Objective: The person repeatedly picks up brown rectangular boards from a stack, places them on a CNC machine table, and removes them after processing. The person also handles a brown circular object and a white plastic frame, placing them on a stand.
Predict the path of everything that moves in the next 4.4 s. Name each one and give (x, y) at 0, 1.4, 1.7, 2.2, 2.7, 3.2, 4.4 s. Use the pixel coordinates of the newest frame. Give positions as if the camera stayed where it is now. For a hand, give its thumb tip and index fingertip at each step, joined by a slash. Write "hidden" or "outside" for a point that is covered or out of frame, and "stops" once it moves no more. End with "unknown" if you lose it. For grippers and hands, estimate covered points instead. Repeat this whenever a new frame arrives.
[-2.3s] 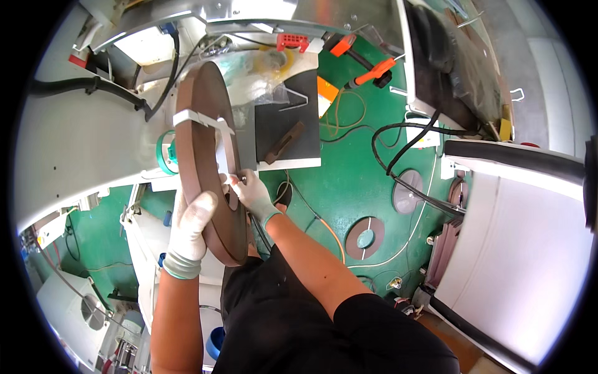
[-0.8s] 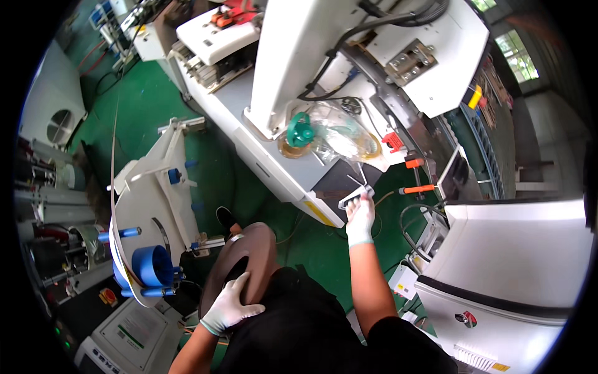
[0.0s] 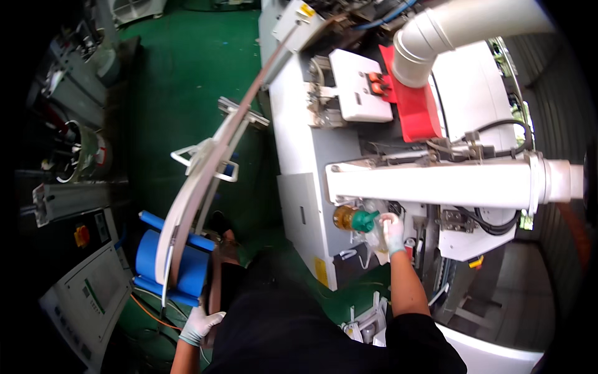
brown edge banding roll: (215, 295) (217, 266) (209, 279) (198, 275) (193, 270) (186, 272) (187, 279)
long brown edge banding strip: (238, 114) (238, 114) (238, 114) (161, 133) (321, 16) (295, 85) (295, 85)
white hinged frame with handle: (217, 182) (187, 154) (174, 149) (145, 163) (145, 163) (145, 163) (159, 141)
left hand: (224, 316)/(208, 286) (244, 284)/(220, 275) (227, 291)/(209, 280) (215, 285)/(199, 275) (203, 277)/(189, 265) (207, 293)/(188, 276) (203, 298)/(191, 283)
right hand: (384, 222)/(380, 219) (170, 172)/(173, 171) (164, 155)/(171, 157) (134, 135)/(130, 146) (332, 15)/(327, 20) (199, 176)/(191, 145) (157, 148)/(164, 151)

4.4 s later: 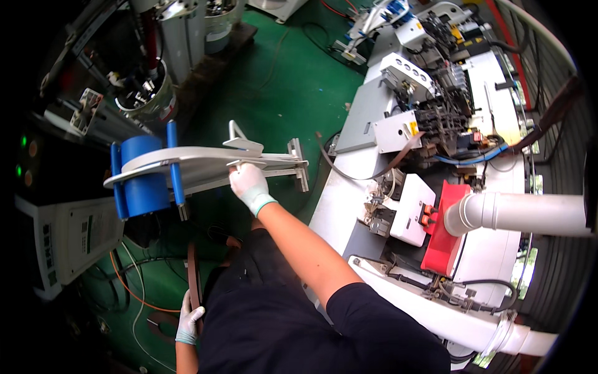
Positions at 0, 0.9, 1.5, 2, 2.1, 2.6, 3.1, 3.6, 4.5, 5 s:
brown edge banding roll: (193, 285) (197, 274) (226, 278) (215, 273) (215, 272) (205, 259) (219, 253) (242, 233) (262, 174) (271, 166)
white hinged frame with handle: (245, 170) (251, 176) (250, 170) (247, 164) (247, 165) (244, 156) (248, 133) (263, 102) (339, 89) (349, 74)
left hand: (202, 310)/(193, 288) (205, 288)/(197, 268) (240, 297)/(222, 282) (216, 267)/(209, 257) (216, 266)/(207, 254) (219, 278)/(204, 257) (235, 276)/(216, 255) (264, 254)/(245, 245) (293, 199)/(258, 187) (306, 187)/(285, 167)
right hand: (234, 169)/(237, 174) (243, 181)/(247, 184) (233, 190)/(233, 197) (245, 190)/(246, 192) (246, 189)/(246, 191) (244, 177)/(244, 181) (239, 147)/(240, 152) (259, 113)/(255, 117) (381, 62)/(381, 65) (329, 137)/(323, 141)

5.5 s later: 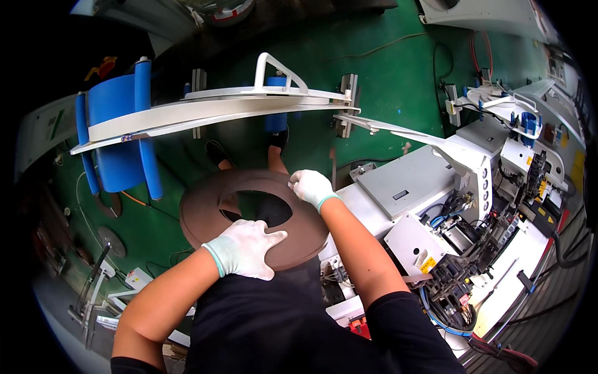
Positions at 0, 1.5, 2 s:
brown edge banding roll: (254, 215) (308, 150) (312, 121)
left hand: (268, 273)/(278, 233) (291, 187)/(298, 153) (246, 154)/(248, 142)
right hand: (292, 186)/(294, 184) (342, 152)/(312, 142) (343, 112)/(317, 96)

